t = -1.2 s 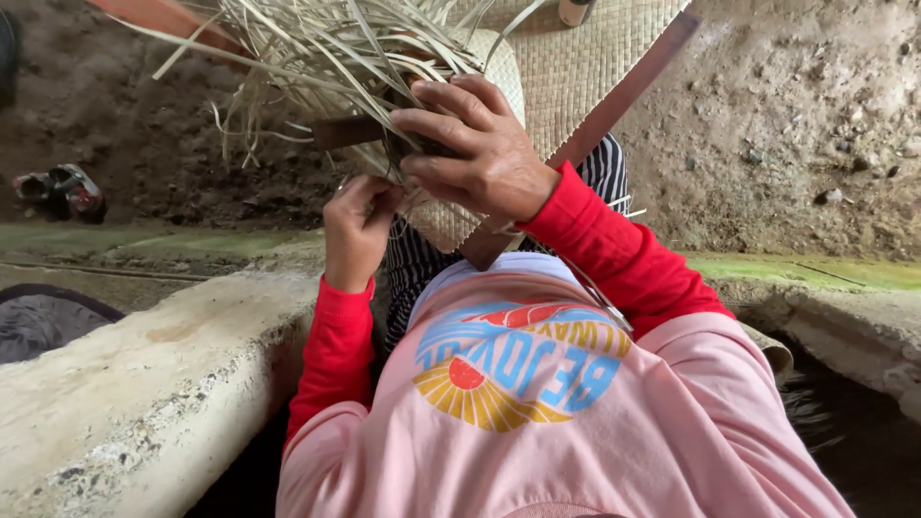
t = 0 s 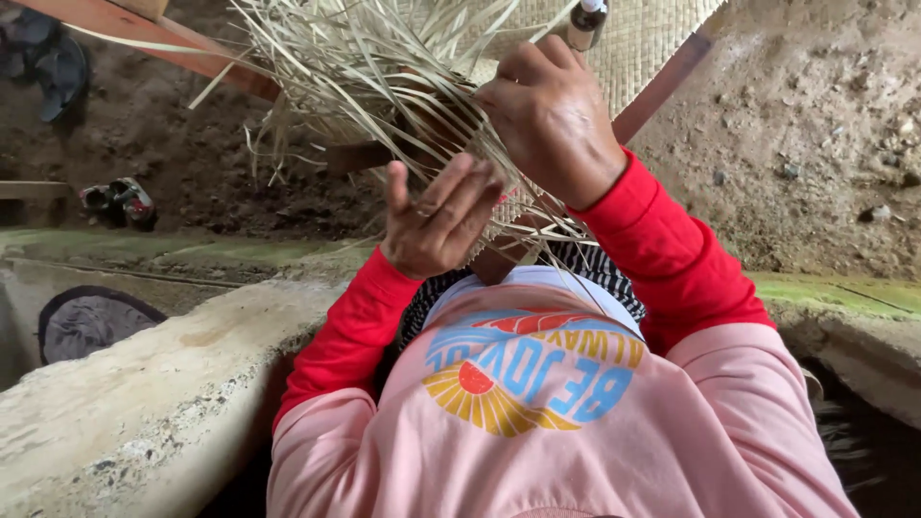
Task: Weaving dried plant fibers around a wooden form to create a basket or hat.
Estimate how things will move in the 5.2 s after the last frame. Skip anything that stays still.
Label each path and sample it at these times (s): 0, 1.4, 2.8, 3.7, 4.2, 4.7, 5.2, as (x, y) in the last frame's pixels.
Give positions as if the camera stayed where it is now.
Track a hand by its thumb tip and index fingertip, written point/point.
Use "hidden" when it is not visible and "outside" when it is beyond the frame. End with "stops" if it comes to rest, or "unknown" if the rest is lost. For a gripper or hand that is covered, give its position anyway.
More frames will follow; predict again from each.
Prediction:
partly woven straw hat on wooden form: (458, 129) (475, 130) (470, 150) (454, 147) (467, 148) (454, 149) (443, 155)
long dried fiber strip: hidden (316, 415) (202, 102) (360, 187) (477, 123) (462, 149) (457, 155)
left hand: (490, 202)/(503, 179) (512, 212)/(530, 163) (469, 79)/(463, 94) (177, 185)/(162, 121) (462, 148)/(449, 165) (427, 196)/(423, 210) (423, 196)/(413, 176)
right hand: (488, 92)/(482, 96) (343, 317)/(367, 315) (473, 101)/(491, 110) (470, 129)/(465, 135) (493, 146)/(496, 127) (487, 152)/(484, 131) (486, 150)/(480, 136)

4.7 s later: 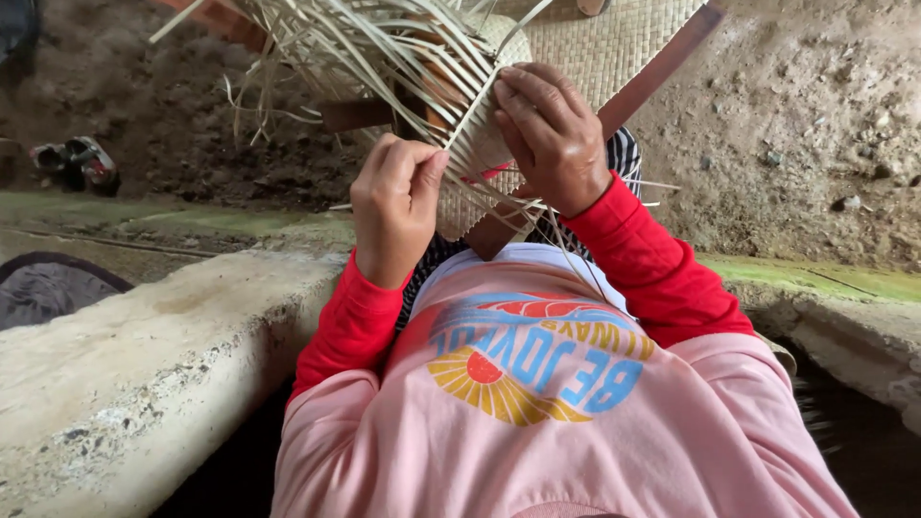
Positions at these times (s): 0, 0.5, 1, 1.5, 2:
partly woven straw hat on wooden form: (466, 104) (453, 111) (440, 109) (437, 102) (446, 105)
left hand: (437, 152)/(430, 168) (428, 156)/(419, 133) (425, 151)/(415, 157) (430, 154)/(417, 160) (429, 153)/(423, 161)
right hand: (500, 109)/(499, 86) (499, 107)/(494, 91) (414, 139)/(414, 136) (402, 103)/(402, 111) (457, 164)/(459, 166)

